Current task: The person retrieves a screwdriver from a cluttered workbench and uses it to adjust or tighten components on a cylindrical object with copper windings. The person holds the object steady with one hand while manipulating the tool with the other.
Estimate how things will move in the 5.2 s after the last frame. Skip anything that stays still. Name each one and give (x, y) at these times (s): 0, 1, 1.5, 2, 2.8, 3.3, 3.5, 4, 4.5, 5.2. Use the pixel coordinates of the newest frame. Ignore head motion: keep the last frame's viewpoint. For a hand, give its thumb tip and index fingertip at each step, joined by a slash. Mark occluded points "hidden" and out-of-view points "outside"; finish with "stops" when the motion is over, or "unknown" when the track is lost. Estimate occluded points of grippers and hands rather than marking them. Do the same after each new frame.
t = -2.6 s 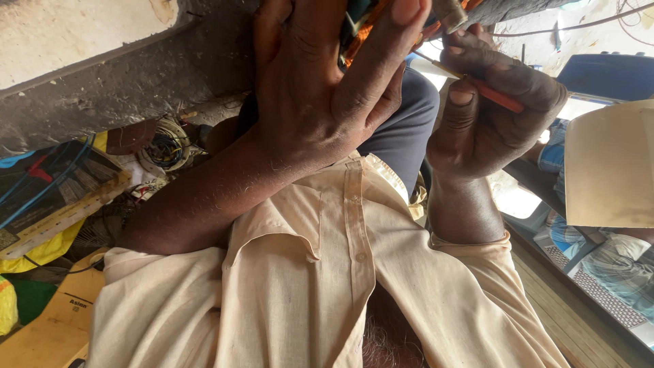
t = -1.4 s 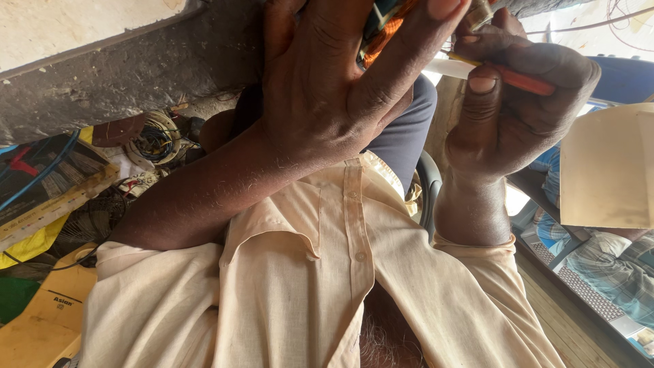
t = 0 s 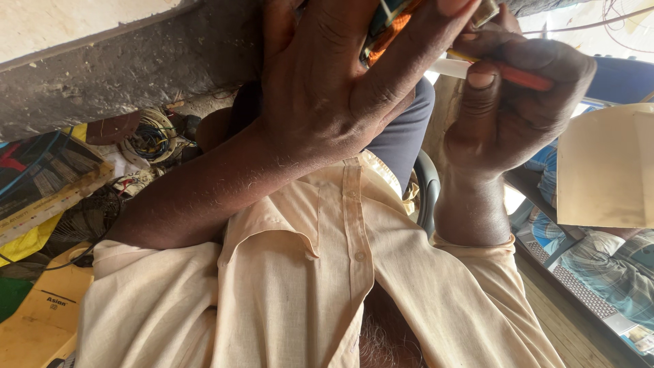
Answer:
motor stator with copper windings: (388, 16) (388, 20) (381, 33) (418, 31) (452, 28) (458, 24) (462, 24) (410, 10) (489, 8) outside
small red-handled screwdriver: (501, 71) (506, 63) (537, 64) (515, 72) (525, 65) (515, 57) (526, 51) (551, 79) (535, 71) (504, 66)
left hand: (402, 56)/(461, 2) (402, 63)/(457, 10) (395, 56)/(440, 6) (376, 53)/outside (383, 51)/outside (386, 46)/(455, 7) (387, 49)/(456, 12) (384, 46)/(461, 7) (386, 52)/outside (409, 33)/outside
right hand: (483, 64)/(519, 53) (486, 57)/(529, 43) (516, 64)/(553, 48) (510, 72)/(537, 59) (489, 68)/(548, 23) (487, 60)/(548, 28) (495, 55)/(571, 15) (529, 74)/(597, 38) (528, 73)/(580, 35) (499, 78)/(533, 44)

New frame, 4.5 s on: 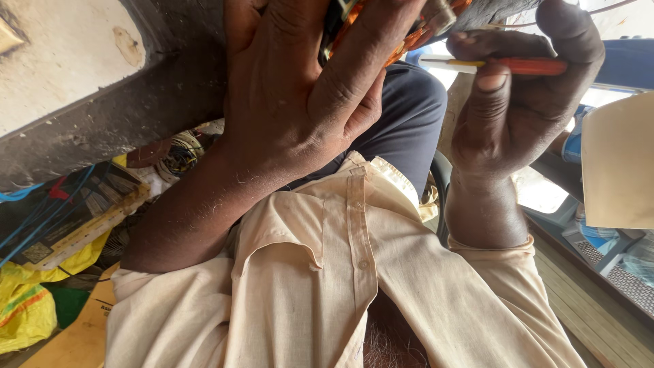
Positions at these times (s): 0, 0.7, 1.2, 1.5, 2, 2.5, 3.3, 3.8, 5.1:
motor stator with copper windings: (421, 16) outside outside outside outside outside outside outside outside
small red-handled screwdriver: (501, 65) (478, 60) (484, 56) (479, 49) (482, 45) (482, 45) (474, 45) (486, 37) (471, 27)
left hand: (339, 68)/(386, 16) (347, 52)/outside (369, 73)/outside (361, 66)/outside (361, 63)/outside (363, 63)/outside (355, 52)/outside (355, 53)/outside (398, 46)/outside
right hand: (491, 70)/(546, 22) (471, 74)/(510, 32) (483, 61)/(539, 25) (477, 55)/(528, 25) (485, 45)/(537, 25) (484, 47)/(539, 20) (475, 49)/(526, 6) (507, 41)/outside (491, 38)/outside

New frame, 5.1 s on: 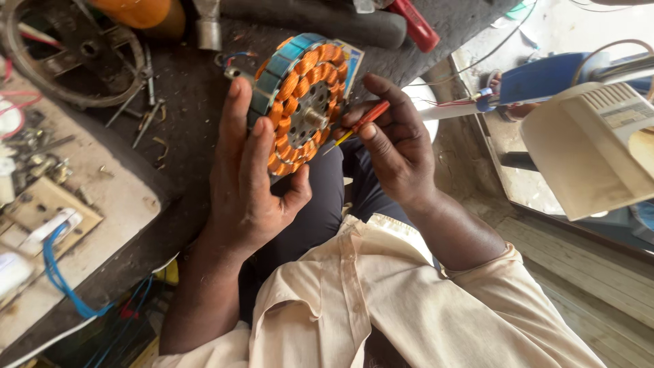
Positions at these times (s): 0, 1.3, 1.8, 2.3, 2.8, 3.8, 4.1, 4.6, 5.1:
motor stator with copper windings: (300, 104) (305, 88) (307, 86) (305, 84) (308, 81) (310, 86) (310, 85) (332, 98) (328, 100)
small red-handled screwdriver: (358, 126) (357, 134) (355, 135) (355, 137) (357, 144) (369, 118) (364, 126) (363, 159) (355, 152)
left hand: (304, 160)/(262, 118) (279, 158)/(263, 136) (281, 161)/(264, 138) (281, 157)/(261, 139) (284, 159)/(264, 138) (280, 156)/(266, 141) (277, 157)/(265, 142) (292, 174)/(296, 161) (292, 168)/(295, 152)
right hand: (370, 130)/(373, 80) (360, 138)/(381, 101) (357, 138)/(379, 96) (357, 141)/(377, 104) (360, 150)/(379, 127) (375, 117)/(388, 90) (372, 127)/(384, 95) (363, 165)/(384, 131) (355, 157)/(375, 128)

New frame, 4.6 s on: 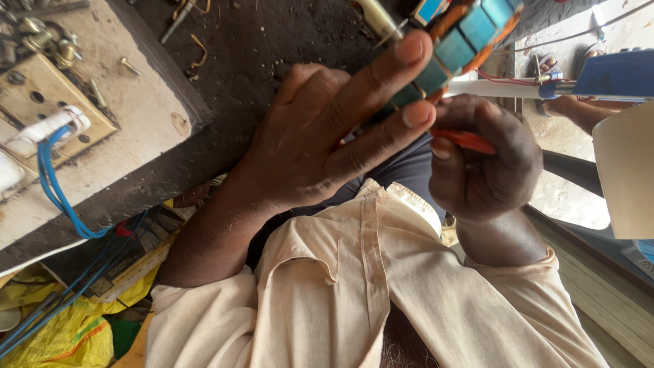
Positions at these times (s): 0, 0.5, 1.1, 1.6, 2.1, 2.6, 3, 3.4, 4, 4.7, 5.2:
motor stator with copper windings: (460, 46) (451, 47) (443, 47) (433, 49) (431, 49) (418, 49) (413, 49) (412, 50) (418, 50) (413, 36) (416, 34)
small red-handled screwdriver: (450, 136) (442, 125) (445, 119) (450, 110) (448, 111) (445, 109) (448, 111) (447, 110) (481, 108) (443, 94) (452, 96)
left hand: (357, 136)/(393, 126) (358, 129)/(392, 113) (359, 124)/(393, 103) (358, 125)/(389, 102) (357, 124)/(388, 101) (354, 123)/(384, 98) (354, 123)/(383, 97) (352, 121)/(384, 95) (345, 116)/(372, 89) (343, 112)/(370, 80) (346, 114)/(375, 79)
right hand: (442, 142)/(497, 107) (436, 131)/(487, 101) (444, 122)/(500, 89) (446, 113)/(519, 70) (445, 112)/(513, 75) (446, 114)/(505, 77) (448, 116)/(509, 82) (446, 112)/(508, 78) (463, 109)/(535, 74) (446, 100)/(471, 71) (461, 96)/(484, 62)

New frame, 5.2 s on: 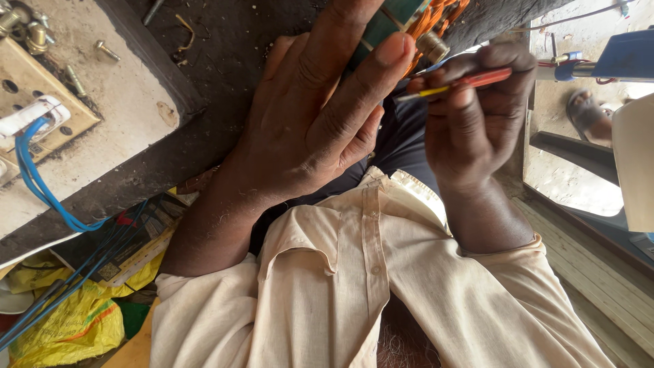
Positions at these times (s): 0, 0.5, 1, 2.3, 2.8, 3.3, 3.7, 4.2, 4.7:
motor stator with copper windings: (414, 18) (417, 17) (414, 15) (423, 15) (424, 15) (425, 26) (412, 23) (408, 18) (404, 17)
small red-handled screwdriver: (456, 86) (439, 97) (437, 96) (433, 100) (433, 93) (437, 84) (432, 97) (438, 126) hidden
left hand: (341, 106)/(367, 70) (344, 102)/(367, 65) (348, 103)/(371, 62) (348, 101)/(374, 52) (349, 104)/(373, 53) (348, 102)/(366, 55) (343, 99)/(353, 49) (344, 101)/(345, 51) (343, 106)/(345, 44)
right hand: (465, 86)/(491, 49) (405, 100)/(416, 90) (397, 97)/(413, 95) (399, 98)/(412, 97) (398, 90)/(414, 64) (397, 83)/(411, 70) (398, 92)/(415, 88) (397, 124)/(419, 109) (388, 114)/(391, 95)

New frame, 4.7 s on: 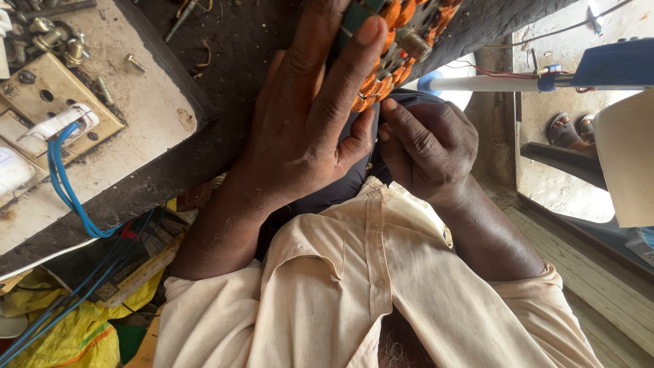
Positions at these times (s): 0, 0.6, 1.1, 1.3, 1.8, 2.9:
motor stator with copper windings: (396, 33) (406, 34) (401, 21) (402, 19) (396, 20) (391, 20)
small red-handled screwdriver: hidden hidden hidden (434, 155) (477, 136) (443, 104)
left hand: (342, 114)/(346, 57) (339, 110)/(349, 58) (339, 103)/(352, 57) (335, 102)/(346, 56) (329, 111)/(335, 67) (331, 123)/(328, 68)
right hand: (384, 121)/(386, 102) (383, 117)/(382, 93) (380, 123)/(393, 102) (411, 129)/(434, 104) (521, 113)/(488, 111) (437, 110)/(440, 97)

